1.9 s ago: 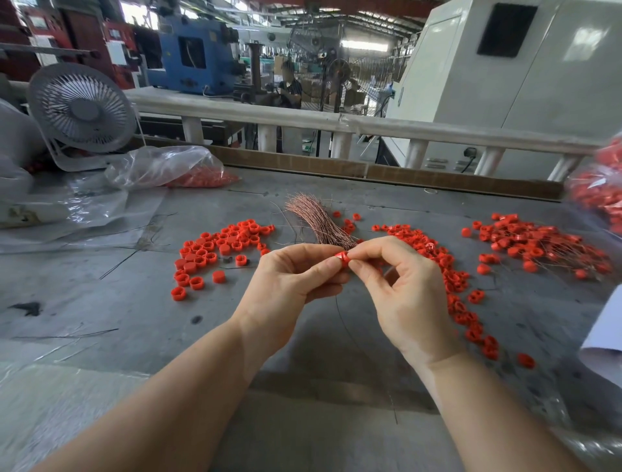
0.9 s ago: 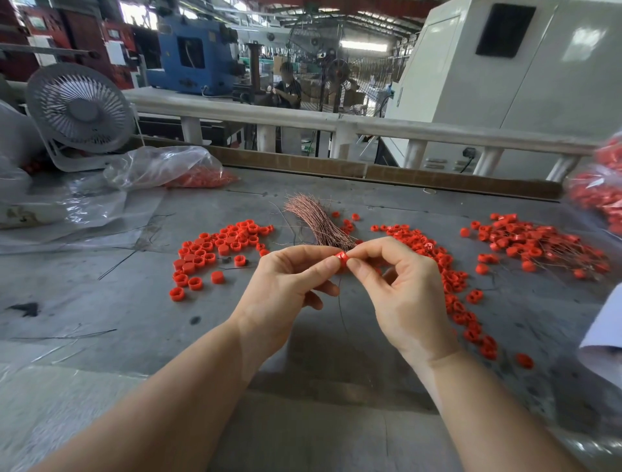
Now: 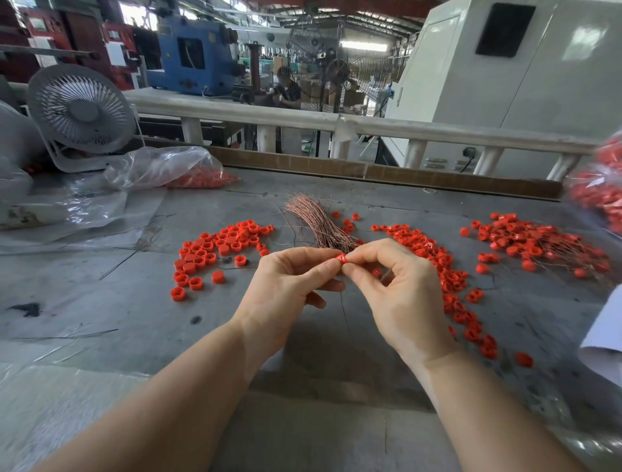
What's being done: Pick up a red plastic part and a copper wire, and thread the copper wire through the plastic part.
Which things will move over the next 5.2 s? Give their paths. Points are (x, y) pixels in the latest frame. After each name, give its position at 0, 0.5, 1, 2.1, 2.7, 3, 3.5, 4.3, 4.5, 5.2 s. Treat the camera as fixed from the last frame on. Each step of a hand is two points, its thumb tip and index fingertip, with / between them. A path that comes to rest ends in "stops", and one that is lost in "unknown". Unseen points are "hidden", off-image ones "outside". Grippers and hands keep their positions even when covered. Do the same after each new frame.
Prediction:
red plastic cap: (339, 259) (340, 259) (341, 259) (341, 257) (339, 258) (338, 258) (339, 257) (336, 256) (334, 257) (326, 254)
red plastic insert: (343, 259) (344, 259) (345, 259) (345, 257) (344, 258) (342, 258) (343, 257) (362, 292) (362, 292) hidden
thin copper wire: (350, 339) (354, 339) (361, 337) (372, 320) (371, 325) (371, 326) (372, 326) (344, 341) (344, 343) (342, 309)
left hand: (337, 263)/(346, 256) (336, 261)/(346, 258) (339, 265)/(349, 253) (337, 262)/(347, 250) (337, 266)/(347, 251) (338, 265)/(346, 252) (339, 264)/(346, 252) (333, 262)/(338, 254) (331, 261)/(338, 254) (325, 253)/(329, 248)
right hand: (343, 263)/(342, 261) (345, 262)/(341, 260) (346, 262)/(345, 260) (346, 263)/(343, 257) (347, 260)/(342, 258) (345, 261)/(340, 259) (347, 261)/(341, 258) (364, 284)/(361, 288) (367, 274)/(357, 270) (337, 297)/(338, 296)

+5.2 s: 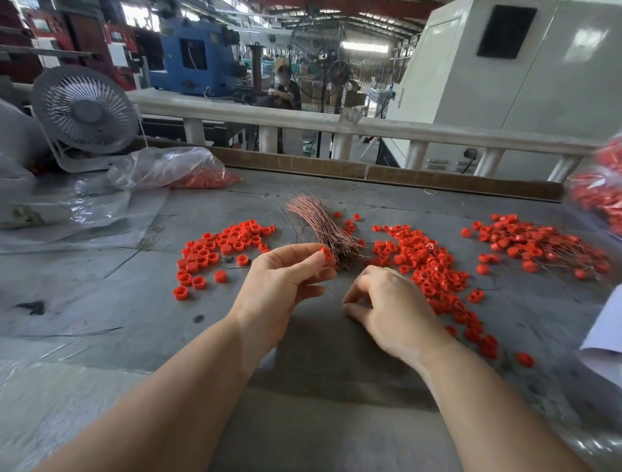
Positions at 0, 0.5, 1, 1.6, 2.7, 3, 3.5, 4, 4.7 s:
red plastic cap: (327, 254) (326, 269) (317, 292) (318, 289) (316, 288) hidden hidden hidden hidden
thin copper wire: (343, 309) (343, 306) (342, 304) (346, 290) (345, 290) (339, 291) stops
left hand: (326, 254)/(330, 249) (325, 272)/(332, 266) (333, 292)/(341, 287) (337, 289)/(342, 282) (334, 288)/(342, 282) (337, 292)/(347, 285) (340, 296)/(347, 289) stops
right hand: (338, 297)/(339, 296) (346, 291)/(345, 291) (346, 289)/(344, 288) (349, 277)/(352, 281) (354, 284)/(346, 279) (352, 286)/(341, 283) (357, 288)/(347, 287) (364, 286)/(350, 288) (367, 286)/(352, 284)

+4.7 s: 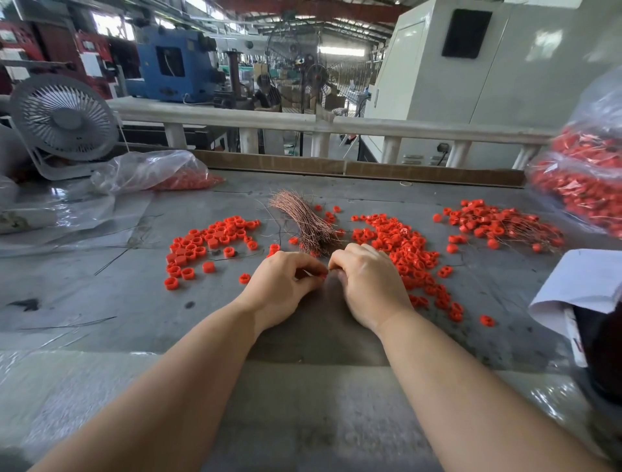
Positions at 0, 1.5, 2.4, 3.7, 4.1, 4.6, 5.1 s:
red plastic cap: hidden hidden hidden (310, 244) (316, 244) (321, 244) (325, 247)
thin copper wire: (321, 274) (319, 266) (327, 259) (331, 249) stops
left hand: (319, 276)/(329, 269) (311, 265)/(316, 261) (294, 242)/(298, 242) (309, 251)/(315, 235) (312, 250)/(319, 235) (316, 248)/(325, 237) (314, 253)/(330, 239)
right hand: (344, 266)/(330, 266) (329, 268)/(318, 271) (339, 258)/(333, 262) (342, 247)/(336, 250) stops

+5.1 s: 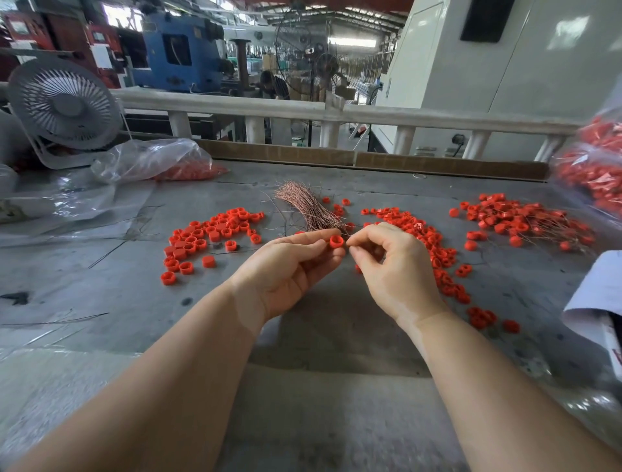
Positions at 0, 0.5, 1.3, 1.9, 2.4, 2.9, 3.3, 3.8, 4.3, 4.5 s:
red plastic insert: (358, 269) (358, 269) (358, 269) (358, 269) (358, 269) (358, 269) (359, 270) (347, 229) stops
thin copper wire: (346, 245) (346, 244) (346, 240) (346, 238) (344, 240) (343, 268) (346, 273) (352, 267) hidden hidden
left hand: (325, 248)/(342, 233) (326, 247)/(341, 233) (328, 249)/(342, 230) (330, 245)/(342, 228) (330, 241)/(342, 223) (323, 245)/(331, 235) (328, 251)/(337, 240) (333, 241)/(340, 229) (336, 236)/(343, 223) (336, 235)/(343, 224)
right hand: (353, 245)/(345, 246) (353, 245)/(345, 246) (353, 240)/(344, 239) (353, 239)/(343, 236) (344, 244)/(335, 238) (373, 235)/(364, 232) (360, 264)/(354, 262) (351, 231)/(347, 227) (348, 233)/(345, 231) (347, 233)/(344, 231)

